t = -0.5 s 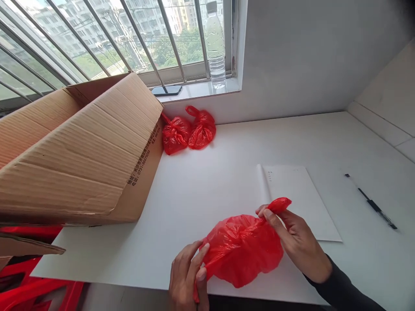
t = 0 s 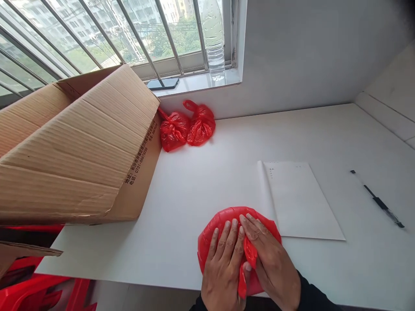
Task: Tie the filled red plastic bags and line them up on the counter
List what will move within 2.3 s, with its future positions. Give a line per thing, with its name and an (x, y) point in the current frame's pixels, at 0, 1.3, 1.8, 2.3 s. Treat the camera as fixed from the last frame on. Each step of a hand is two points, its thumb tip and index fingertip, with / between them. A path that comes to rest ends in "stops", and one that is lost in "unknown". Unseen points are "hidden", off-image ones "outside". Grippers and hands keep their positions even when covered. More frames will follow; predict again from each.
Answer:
red plastic bag: (239, 246) (222, 129) (221, 119) (230, 114)
left hand: (244, 260)/(244, 230) (218, 130)/(212, 126) (228, 133)/(222, 119) (250, 168)/(248, 161)

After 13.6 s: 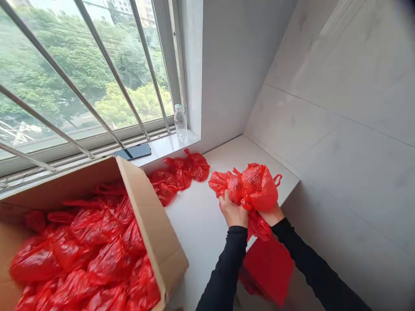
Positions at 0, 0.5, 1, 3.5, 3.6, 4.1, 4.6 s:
bunch of red plastic bags: (250, 190) (232, 138) (233, 133) hidden hidden hidden hidden
right hand: (243, 185)/(244, 180) (236, 143)/(237, 142) (241, 141)/(244, 135) unknown

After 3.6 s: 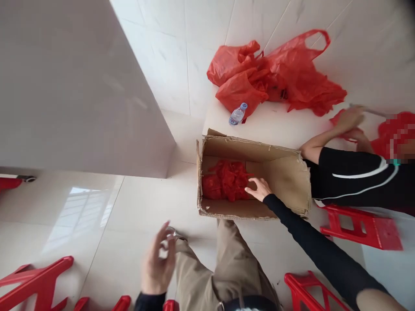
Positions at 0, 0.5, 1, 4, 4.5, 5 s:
bunch of red plastic bags: (227, 181) (226, 178) (224, 178) hidden outside outside
left hand: (175, 241)/(171, 227) (225, 183)/(219, 181) (227, 184)/(222, 180) unknown
right hand: (249, 187)/(250, 182) (237, 186)/(235, 178) unknown

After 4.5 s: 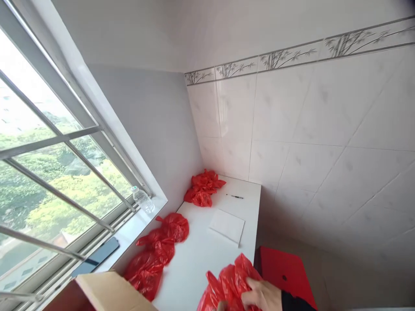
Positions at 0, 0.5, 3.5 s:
bunch of red plastic bags: (230, 287) (215, 235) hidden
right hand: outside (227, 238)/(225, 235) (241, 208)/(239, 207)

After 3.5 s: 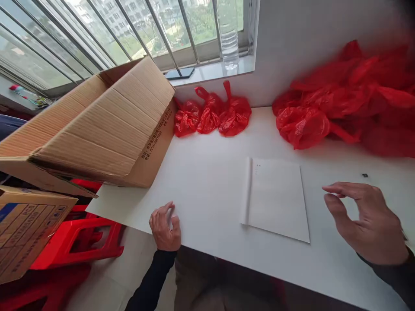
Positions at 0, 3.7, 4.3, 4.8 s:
red plastic bag: (302, 126) (295, 130) (258, 188) (216, 184)
right hand: (327, 197)/(327, 189) (317, 129)/(306, 134) (287, 185)/(272, 180) (271, 198)/(271, 183)

